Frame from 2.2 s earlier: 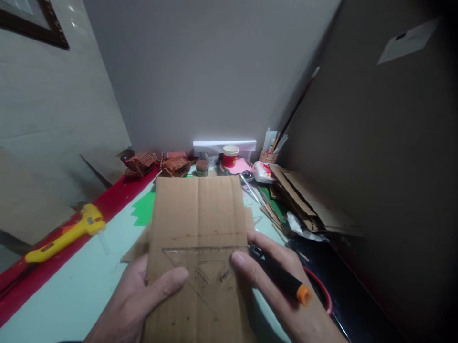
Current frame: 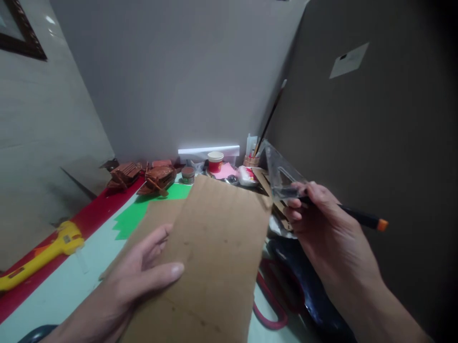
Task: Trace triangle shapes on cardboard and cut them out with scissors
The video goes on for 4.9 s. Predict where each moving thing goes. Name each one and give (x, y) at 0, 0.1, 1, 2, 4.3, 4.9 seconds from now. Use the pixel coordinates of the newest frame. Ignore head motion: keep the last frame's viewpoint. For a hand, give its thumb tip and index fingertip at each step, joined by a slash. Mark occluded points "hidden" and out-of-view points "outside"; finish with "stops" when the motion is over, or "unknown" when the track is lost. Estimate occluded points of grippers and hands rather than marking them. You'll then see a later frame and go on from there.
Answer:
rectangular cardboard piece with printed back: hidden hidden (197, 259) (195, 264) (197, 269) (199, 268)
clear plastic triangle ruler: (283, 177) (269, 195) (200, 266) (197, 271) stops
black marker with orange end: (343, 212) (327, 220) (273, 276) (272, 277) (279, 279) (276, 275)
right hand: (298, 183)/(297, 191) (290, 195)/(287, 202) (224, 247)/(234, 255) (227, 249)/(242, 253) (232, 247)/(243, 248) (227, 244)/(242, 246)

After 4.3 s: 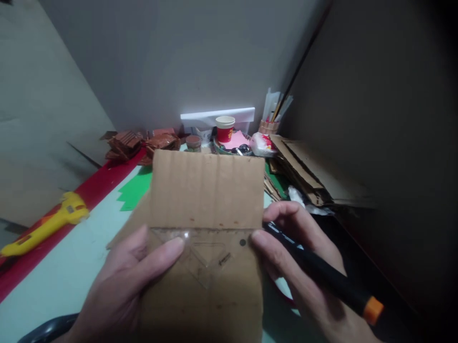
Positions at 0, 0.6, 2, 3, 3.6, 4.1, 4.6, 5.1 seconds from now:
rectangular cardboard piece with printed back: (205, 250) (206, 247) (202, 247) (201, 250) (203, 254) (205, 261) (205, 255) (203, 255)
black marker with orange end: (322, 272) (320, 268) (326, 273) (324, 272) (318, 267) (311, 263) (317, 266) (318, 267)
left hand: (189, 225)/(181, 212) (186, 229)/(179, 217) (191, 233)/(181, 217) (187, 258)/(176, 212) (197, 231)/(189, 214) (200, 230)/(194, 218) (195, 233)/(188, 222) (194, 231)/(189, 223)

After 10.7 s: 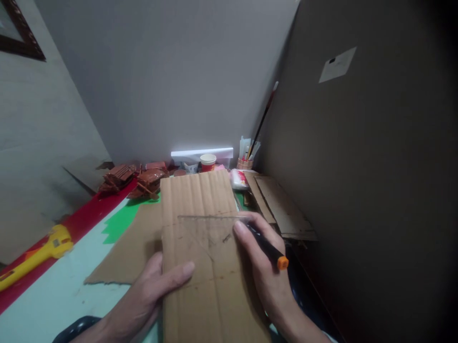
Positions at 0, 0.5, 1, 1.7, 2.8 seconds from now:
rectangular cardboard piece with printed back: (206, 255) (165, 230) (157, 228) (144, 216) (100, 235)
clear plastic triangle ruler: (210, 232) (224, 210) (215, 232) (194, 246) (198, 250)
black marker with orange end: (265, 245) (274, 240) (264, 248) (243, 256) (226, 252)
left hand: (196, 255)/(193, 242) (152, 231)/(153, 221) (146, 227)/(143, 215) (145, 224)/(141, 209) (100, 234)/(98, 220)
right hand: (236, 220)/(233, 225) (243, 217)/(243, 220) (230, 224)/(233, 229) (208, 232)/(213, 239) (200, 244)/(205, 237)

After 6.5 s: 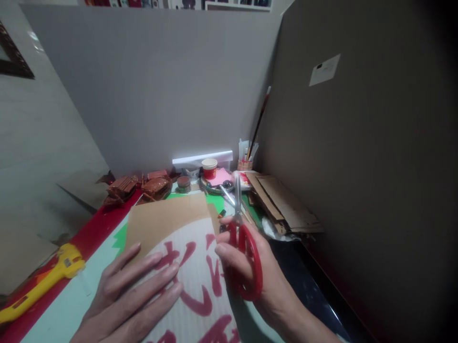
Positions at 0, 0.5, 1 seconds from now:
rectangular cardboard piece with printed back: (182, 281) (177, 251) (173, 230)
right hand: (213, 241)/(221, 223) (214, 248)/(222, 232) (206, 252)/(223, 232)

